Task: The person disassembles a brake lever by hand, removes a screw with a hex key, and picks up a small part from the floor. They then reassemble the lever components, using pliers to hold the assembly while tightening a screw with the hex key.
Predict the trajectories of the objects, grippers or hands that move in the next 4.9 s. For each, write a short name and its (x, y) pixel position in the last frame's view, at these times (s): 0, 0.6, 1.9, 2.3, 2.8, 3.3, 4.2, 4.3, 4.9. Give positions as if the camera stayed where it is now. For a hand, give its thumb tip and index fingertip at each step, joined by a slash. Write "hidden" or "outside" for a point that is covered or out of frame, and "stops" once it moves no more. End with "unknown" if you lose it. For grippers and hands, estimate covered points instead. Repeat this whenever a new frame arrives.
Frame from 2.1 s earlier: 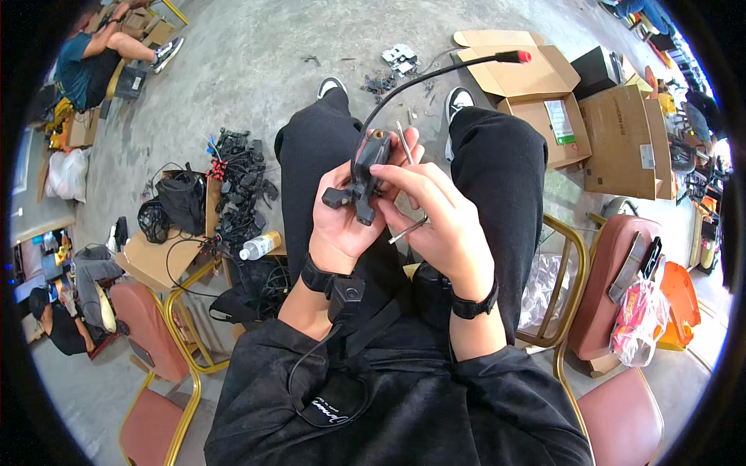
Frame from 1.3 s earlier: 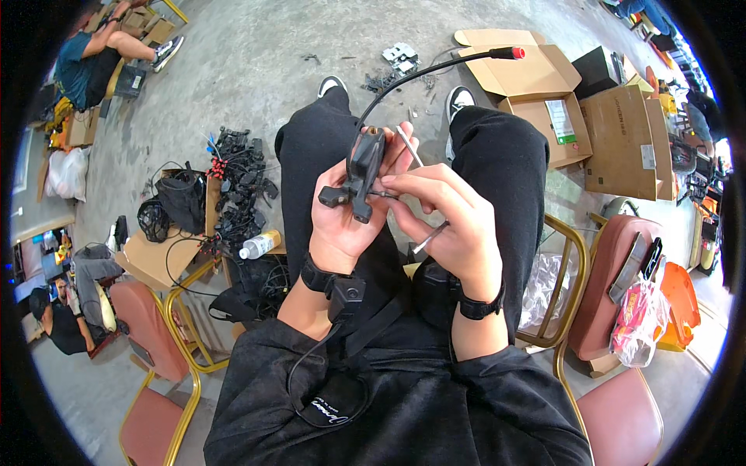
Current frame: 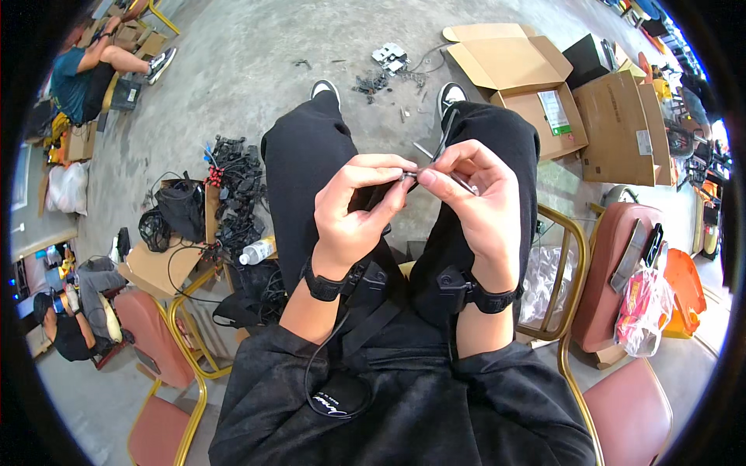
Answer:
black brake lever body with cable: (371, 196) (365, 188) (367, 187) (422, 171) (452, 165) (452, 166) (512, 167) (524, 171) (530, 188)
silver hex key: (457, 178) (480, 182) (433, 188) (448, 153) (482, 146) (482, 147) (547, 164) (556, 167) (561, 173)
dark screw: (410, 174) (412, 164) hidden hidden (368, 155) (325, 164) hidden hidden (377, 147)
left hand: (403, 183)/(392, 173) (393, 176)/(380, 165) (359, 143)/(357, 142) (330, 139)/(335, 131) (356, 152)/(370, 146) (314, 136)/(333, 142) (323, 145)/(322, 96) (311, 136)/(307, 102) (372, 128)/(370, 99)
right hand: (423, 177)/(436, 165) (432, 168)/(440, 165) (390, 171)/(399, 172) (449, 179)/(451, 179) (494, 168)/(487, 171) (496, 164)/(486, 164) (569, 188)/(552, 178) (586, 195)/(564, 194) (603, 209)/(579, 218)

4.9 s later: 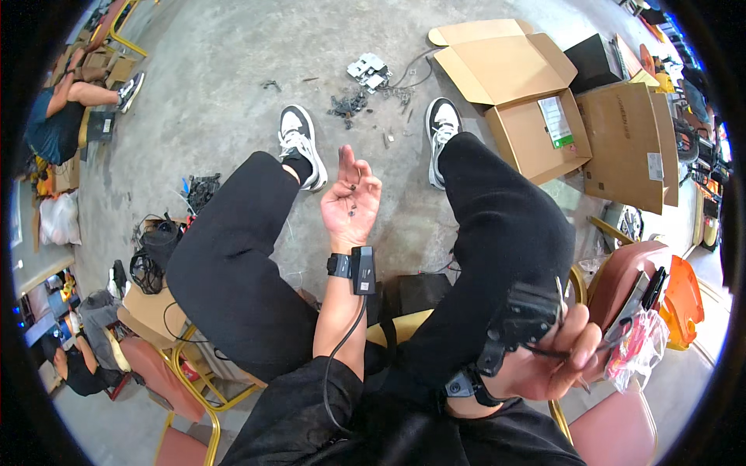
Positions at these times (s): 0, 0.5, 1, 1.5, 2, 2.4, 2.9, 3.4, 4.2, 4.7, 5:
black brake lever body with cable: (521, 320) (488, 304) (491, 288) (500, 291) (497, 289) (505, 290) (516, 299) (497, 321) (399, 246) (397, 241) (389, 243)
silver hex key: (562, 303) (523, 290) hidden hidden hidden hidden (532, 260) (507, 283) (462, 232) (454, 204) (450, 209)
small metal coil spring: hidden hidden hidden hidden hidden hidden (370, 97) (419, 96) (368, 209) (355, 161) (354, 167)
small black bushing: hidden hidden hidden hidden hidden hidden hidden hidden (380, 211) (386, 173) (379, 169)
left hand: (345, 184)/(340, 146) (355, 104)/(362, 111) (388, 105)/(372, 99) (344, 102)/(337, 103) (362, 119)/(354, 117) (364, 119)/(358, 114) (371, 98)/(369, 103) (397, 66)/(422, 110) (345, 201)/(386, 201) (317, 160)/(378, 139) (322, 173)/(376, 133)
right hand: (593, 365)/(565, 363) (562, 350)/(538, 339) (562, 312)/(545, 318) (571, 312)/(554, 320) (567, 307)/(550, 319) (570, 309)/(554, 319) (575, 284)/(554, 311) (532, 278)/(524, 259) (374, 232)/(380, 192) (389, 186)/(383, 154) (391, 182)/(379, 149)

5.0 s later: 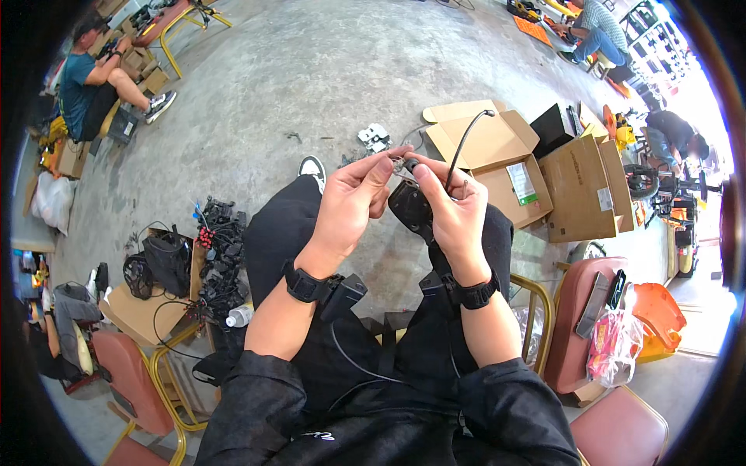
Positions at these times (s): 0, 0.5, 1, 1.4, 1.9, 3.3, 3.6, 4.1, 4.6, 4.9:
black brake lever body with cable: (411, 207) (409, 213) (412, 222) (410, 226) (400, 212) (409, 241) (409, 241) (409, 236) (420, 195) (430, 197)
silver hex key: (445, 186) (459, 184) (450, 189) (444, 189) (426, 206) (442, 191) (442, 192) (444, 191) (473, 155) (401, 174)
small metal coil spring: (397, 163) (398, 162) (400, 174) (391, 179) (390, 177) (392, 206) (393, 208) (394, 195) (385, 175) (415, 204)
small black bushing: (410, 164) (408, 167) (409, 174) (399, 180) (395, 177) (392, 203) (393, 204) (395, 192) (386, 173) (418, 205)
left hand: (386, 158)/(407, 151) (393, 164)/(405, 153) (395, 171)/(399, 154) (382, 179)/(384, 169) (372, 179)/(378, 179) (380, 212)/(393, 189) (390, 210)/(393, 188) (393, 210)/(389, 179) (382, 184)/(384, 171) (408, 218)/(411, 194)
right hand: (417, 169)/(410, 156) (415, 170)/(404, 164) (414, 173)/(404, 172) (406, 182)/(397, 178) (397, 185)/(398, 173) (401, 204)/(400, 203) (403, 205)/(403, 205) (405, 194)/(404, 201) (466, 151)/(445, 157) (443, 156)/(434, 159)

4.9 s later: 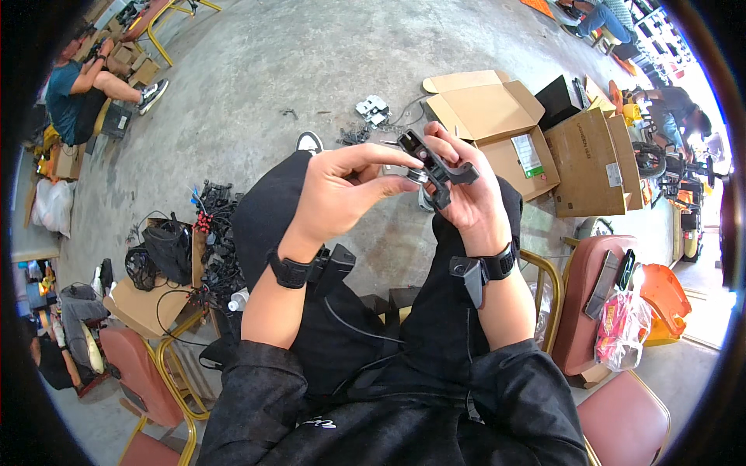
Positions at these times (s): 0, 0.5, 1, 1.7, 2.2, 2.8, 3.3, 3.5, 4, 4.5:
black brake lever body with cable: (431, 168) (431, 173) (417, 148) (436, 137) (434, 138) (434, 142) (433, 143) (430, 144) (423, 147) (417, 143)
silver hex key: (399, 144) (433, 154) (476, 167) (482, 175) (483, 173) (484, 181) (484, 185) (482, 184) (474, 182) (474, 167)
small metal coil spring: (414, 176) (414, 165) (394, 141) (408, 143) (408, 142) hidden hidden hidden hidden hidden
small black bushing: (417, 176) (418, 165) (395, 140) (410, 142) hidden hidden hidden hidden hidden hidden
left hand: (407, 191)/(410, 164) (414, 182)/(408, 155) (398, 156)/(387, 138) (396, 147)/(396, 141) (399, 148)/(400, 144) (405, 149)/(410, 130) (396, 146)/(409, 132) (394, 146)/(405, 132) (388, 145)/(400, 136) (382, 134)/(400, 132)
right hand: (444, 124)/(434, 127) (443, 125)/(417, 134) (423, 143)/(448, 129) (444, 133)/(468, 148) (442, 134)/(465, 147) (440, 137)/(466, 153) (437, 141)/(464, 157) (432, 142)/(460, 157) (427, 145)/(457, 162) (427, 134)/(449, 141)

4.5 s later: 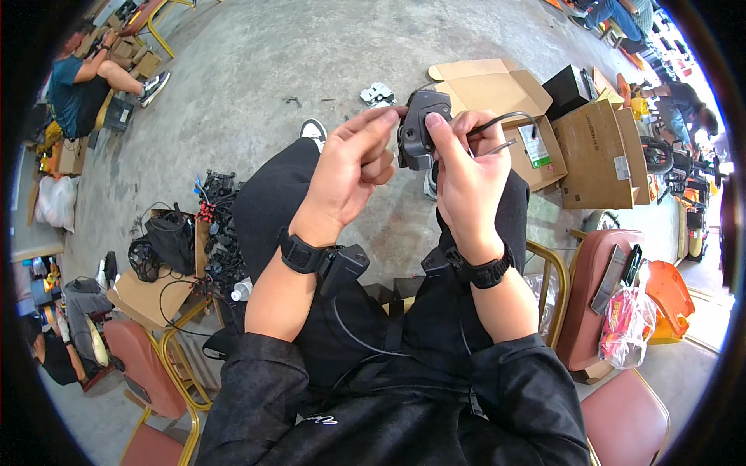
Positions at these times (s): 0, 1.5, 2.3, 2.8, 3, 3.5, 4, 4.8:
black brake lever body with cable: (422, 128) (424, 129) (455, 127) (483, 140) (473, 143) (466, 150) (452, 149) (461, 147)
silver hex key: (481, 154) (482, 154) (429, 101) (449, 104) (443, 108) (440, 110) (428, 114) (433, 115)
dark screw: hidden (372, 135) (382, 144) (412, 141) (427, 140) (442, 156) (436, 159) (444, 152)
left hand: (386, 118)/(404, 117) (367, 118)/(379, 113) (379, 132)/(393, 138) (407, 135)/(413, 149) (420, 141)/(427, 140) (427, 166)/(427, 150) (419, 161)/(421, 153) (430, 159)/(436, 144)
right hand: (433, 119)/(456, 127) (434, 123)/(457, 130) (464, 113)/(470, 124) (501, 109)/(495, 126) (492, 112)/(485, 134) (492, 112)/(491, 146) (473, 107)/(470, 137) (479, 113)/(459, 128)

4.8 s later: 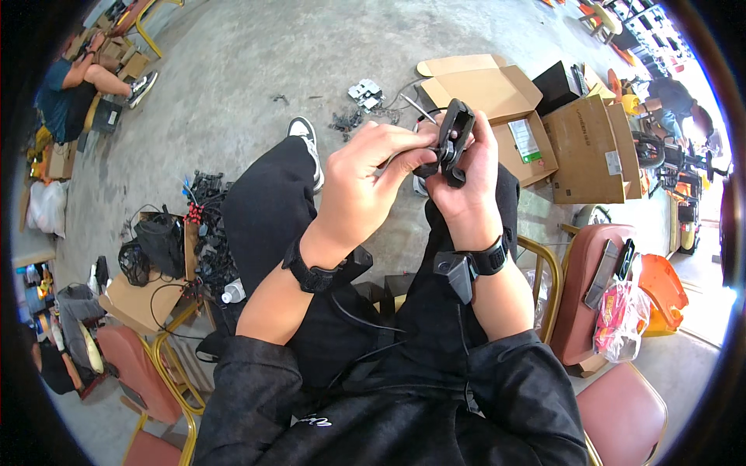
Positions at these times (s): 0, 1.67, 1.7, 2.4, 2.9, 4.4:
black brake lever body with cable: (451, 142) (346, 96) (352, 103) (410, 138) (418, 118) (415, 116)
left hand: (420, 155)/(426, 140) (331, 116)/(325, 88) (329, 120)/(324, 89) (305, 127)/(321, 105) (345, 130)/(351, 109) (361, 109)/(382, 110)
right hand: (469, 108)/(449, 123) (422, 115)/(409, 142) (424, 115)/(415, 138) (410, 131)/(412, 157) (417, 117)/(413, 136) (405, 125)/(408, 134)

